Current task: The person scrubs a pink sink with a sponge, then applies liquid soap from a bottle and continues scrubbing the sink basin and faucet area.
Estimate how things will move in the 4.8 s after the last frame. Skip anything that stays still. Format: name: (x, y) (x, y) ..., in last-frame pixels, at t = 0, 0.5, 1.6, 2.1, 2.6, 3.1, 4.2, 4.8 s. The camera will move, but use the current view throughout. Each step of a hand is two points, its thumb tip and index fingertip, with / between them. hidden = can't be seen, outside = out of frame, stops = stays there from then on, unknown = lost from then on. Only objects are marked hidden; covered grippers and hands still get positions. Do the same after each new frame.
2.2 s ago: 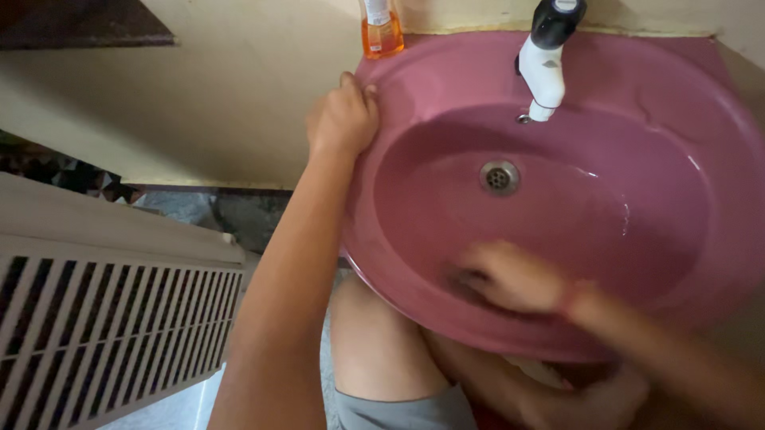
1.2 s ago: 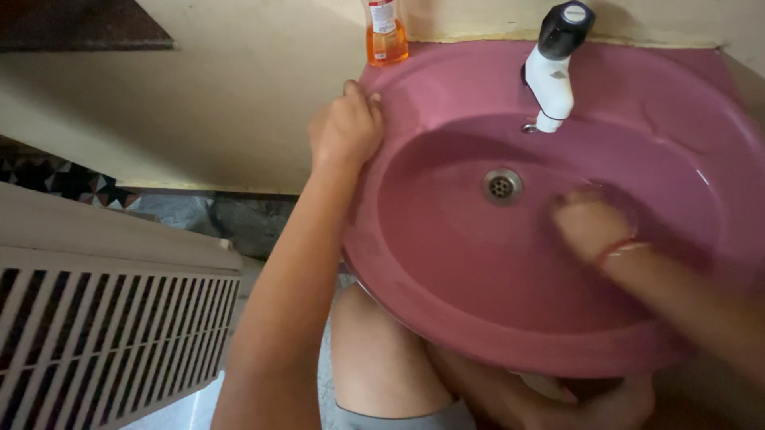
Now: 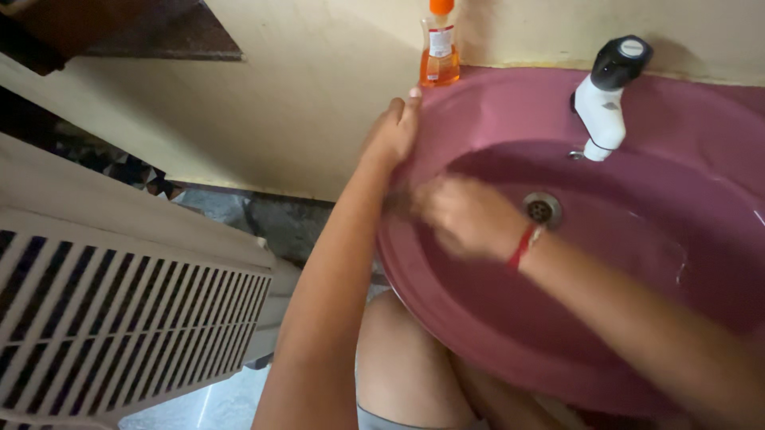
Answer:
small green scouring sponge: (398, 201) (407, 172) (448, 174) (570, 285) (629, 325) (459, 199) (530, 268) (628, 172)
right hand: (439, 216)/(427, 202) (443, 202)/(429, 174) (468, 198)/(453, 174) (587, 307)/(590, 302) (661, 350)/(637, 328) (477, 244)/(456, 200) (577, 304)/(521, 266) (654, 214)/(622, 173)

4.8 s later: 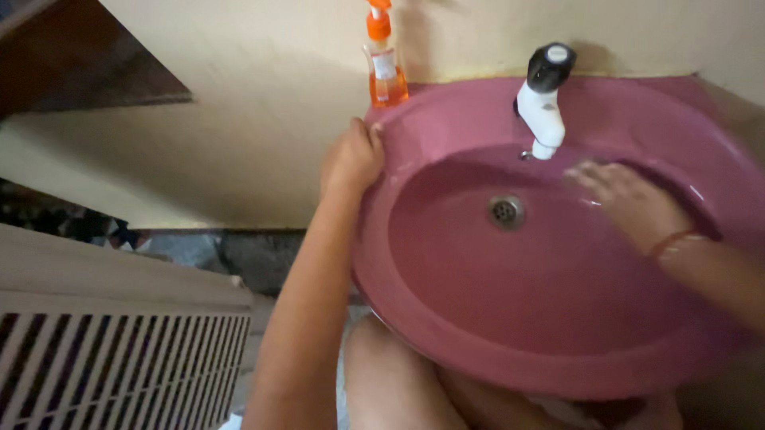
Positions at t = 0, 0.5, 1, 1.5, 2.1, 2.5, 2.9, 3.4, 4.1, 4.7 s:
small green scouring sponge: (583, 172) (469, 160) (633, 214) (453, 295) (532, 172) (642, 130) (586, 128) (666, 119) (474, 231) (675, 276)
right hand: (614, 208)/(578, 173) (496, 185)/(455, 169) (622, 255)/(619, 207) (472, 318)/(446, 292) (573, 188)/(537, 166) (614, 197)/(627, 125) (594, 182)/(592, 115) (660, 184)/(675, 116) (536, 264)/(523, 242) (677, 300)/(679, 296)

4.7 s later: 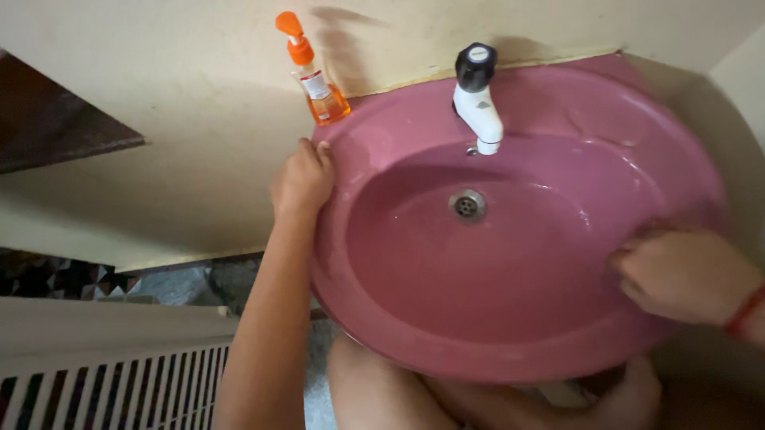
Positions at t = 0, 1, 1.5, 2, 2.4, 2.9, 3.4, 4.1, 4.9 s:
small green scouring sponge: (626, 256) (663, 248) (564, 365) (307, 234) (320, 237) (354, 136) (373, 129) (345, 147) (424, 136)
left hand: (324, 144)/(312, 155) (322, 144)/(309, 154) (318, 149)/(306, 158) (307, 145)/(307, 154) (307, 139)/(314, 150) (317, 141)/(315, 155) (312, 145)/(312, 155) (312, 144)/(299, 133) (322, 151)/(301, 132)
right hand: (629, 279)/(633, 274) (654, 307)/(675, 232) outside/(568, 352) (309, 303)/(302, 235) (342, 287)/(330, 230) (346, 186)/(359, 127) (364, 179)/(368, 127) (344, 196)/(346, 146) (415, 197)/(429, 132)

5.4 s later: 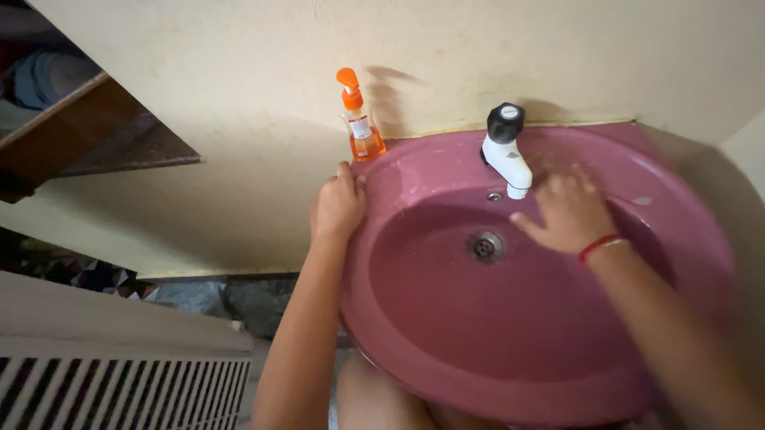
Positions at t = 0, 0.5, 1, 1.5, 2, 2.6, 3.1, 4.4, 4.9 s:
small green scouring sponge: (547, 174) (533, 156) (442, 201) (430, 137) (418, 158) (451, 355) (428, 344) (509, 211) (491, 365)
left hand: (361, 179)/(346, 170) (364, 175)/(352, 169) (362, 174)/(349, 166) (361, 173)/(348, 167) (357, 174)/(348, 166) (360, 179)/(345, 175) (356, 188)/(342, 191) (359, 182)/(347, 187) (350, 184)/(348, 183)
right hand: (517, 218)/(539, 181) (516, 209)/(524, 151) (443, 248)/(444, 189) (395, 180)/(421, 136) (390, 205)/(409, 160) (458, 389)/(442, 352) (448, 388)/(427, 339) (537, 235)/(504, 212) (503, 374)/(482, 360)

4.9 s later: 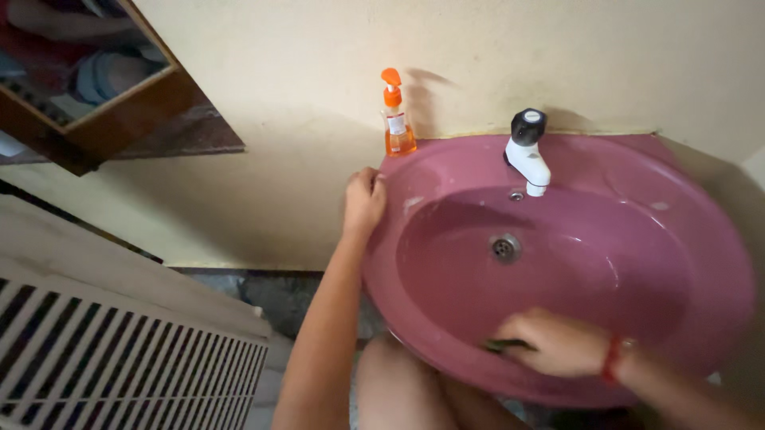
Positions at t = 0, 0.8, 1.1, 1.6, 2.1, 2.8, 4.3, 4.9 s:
small green scouring sponge: (502, 345) (425, 184) (415, 193) (377, 261) (532, 399) (705, 264) (456, 177) (465, 162)
left hand: (379, 173)/(376, 173) (377, 173)/(381, 180) (373, 172)/(379, 178) (377, 170)/(382, 175) (382, 173)/(379, 173) (395, 177)/(382, 162) (394, 181)/(377, 167) (396, 184)/(374, 165)
right hand: (513, 353)/(493, 341) (410, 203)/(422, 176) (414, 218)/(420, 187) (382, 292)/(372, 262) (548, 408)/(521, 374) (693, 298)/(715, 243) (460, 184)/(455, 172) (442, 185)/(468, 142)

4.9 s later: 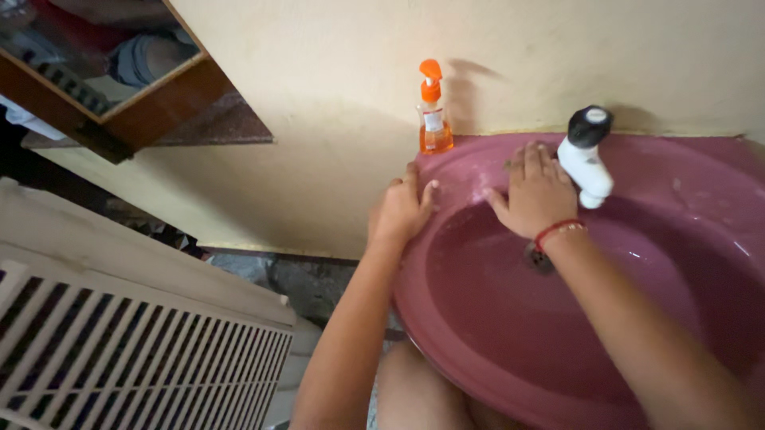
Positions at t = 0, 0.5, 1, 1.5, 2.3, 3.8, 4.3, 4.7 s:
small green scouring sponge: (514, 164) (518, 185) (529, 190) (528, 190) (629, 184) outside (479, 389) (523, 401)
left hand: (434, 184)/(411, 162) (433, 179)/(412, 160) (430, 184)/(410, 162) (431, 185)/(410, 162) (433, 188)/(410, 163) (394, 360)/(401, 363) (414, 374)/(411, 376) (402, 263)/(391, 273)
right hand: (485, 188)/(518, 142) (497, 222)/(526, 168) (519, 224)/(537, 172) (521, 230)/(534, 172) (586, 221)/(618, 203) (762, 342)/outside (486, 407)/(486, 381) (523, 429)/(530, 388)

